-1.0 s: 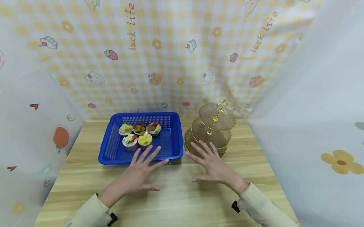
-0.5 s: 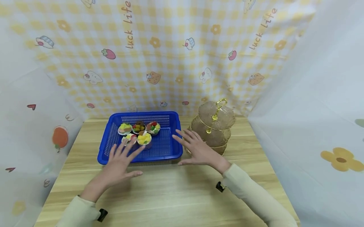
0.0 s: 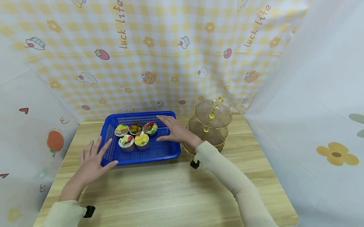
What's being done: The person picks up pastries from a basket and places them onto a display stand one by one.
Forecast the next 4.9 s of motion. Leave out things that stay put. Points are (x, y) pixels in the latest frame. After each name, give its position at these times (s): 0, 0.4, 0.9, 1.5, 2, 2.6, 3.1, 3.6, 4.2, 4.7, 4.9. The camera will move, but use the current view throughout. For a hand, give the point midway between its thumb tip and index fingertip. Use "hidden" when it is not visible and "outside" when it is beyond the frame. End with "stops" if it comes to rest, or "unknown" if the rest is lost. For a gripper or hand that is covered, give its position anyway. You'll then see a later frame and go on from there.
cupcake with strawberry, green and yellow toppings: (150, 129) (150, 129) (150, 129) (150, 128) (150, 127) (150, 128) (150, 128) (149, 126) (148, 115) (156, 118) (160, 120)
left hand: (110, 151) (101, 151) stops
right hand: (154, 129) (148, 122) (148, 123) (148, 125) (148, 127) (148, 129) (148, 129) (146, 125) (144, 114) (151, 118) (155, 121)

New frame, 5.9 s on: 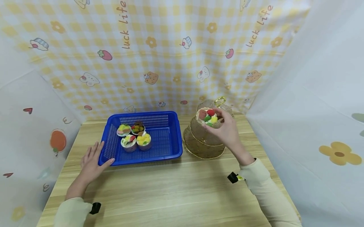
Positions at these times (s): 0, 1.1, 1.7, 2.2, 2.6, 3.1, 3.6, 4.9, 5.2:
right hand: (205, 118) (212, 117) (212, 118) (213, 119) (219, 119) (188, 139) (166, 127) (139, 122) (140, 123)

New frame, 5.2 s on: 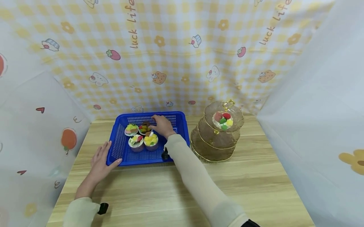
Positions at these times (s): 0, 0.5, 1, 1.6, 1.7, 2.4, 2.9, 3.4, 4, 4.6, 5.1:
dark chocolate cupcake with fruit: (145, 128) (145, 128) (145, 128) (146, 128) (146, 128) (146, 129) (147, 128) (150, 125) (148, 112) (154, 113) (168, 127)
right hand: (147, 123) (147, 126) (146, 127) (146, 128) (146, 128) (146, 128) (146, 129) (148, 126) (145, 113) (152, 114) (167, 128)

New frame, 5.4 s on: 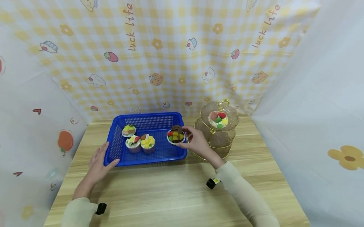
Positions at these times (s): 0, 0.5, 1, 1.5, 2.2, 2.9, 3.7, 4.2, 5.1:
dark chocolate cupcake with fruit: (176, 136) (194, 146) (225, 141) (243, 119) (237, 111) (233, 110) stops
right hand: (175, 137) (195, 147) (228, 143) (245, 121) (238, 111) (233, 111) (233, 111) (238, 110) (236, 138)

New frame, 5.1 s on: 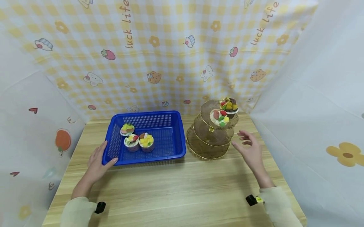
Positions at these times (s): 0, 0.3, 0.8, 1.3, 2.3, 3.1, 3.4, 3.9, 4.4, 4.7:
right hand: (234, 136) (212, 145) (181, 138) (158, 124) (133, 126) (133, 126) (132, 127) (130, 129) (128, 130) (129, 132)

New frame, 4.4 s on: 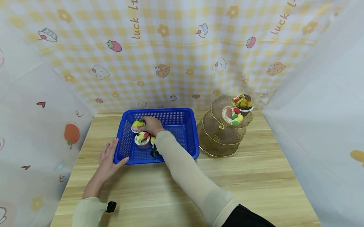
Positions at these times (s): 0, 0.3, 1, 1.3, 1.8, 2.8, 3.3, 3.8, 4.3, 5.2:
cupcake with yellow fruit and pink wafer: (138, 126) (138, 126) (139, 127) (138, 124) (136, 117) (155, 125) (182, 133) (207, 134) (216, 130) (217, 129)
right hand: (136, 125) (136, 127) (137, 128) (136, 125) (135, 118) (154, 125) (182, 134) (207, 135) (216, 133) (215, 132)

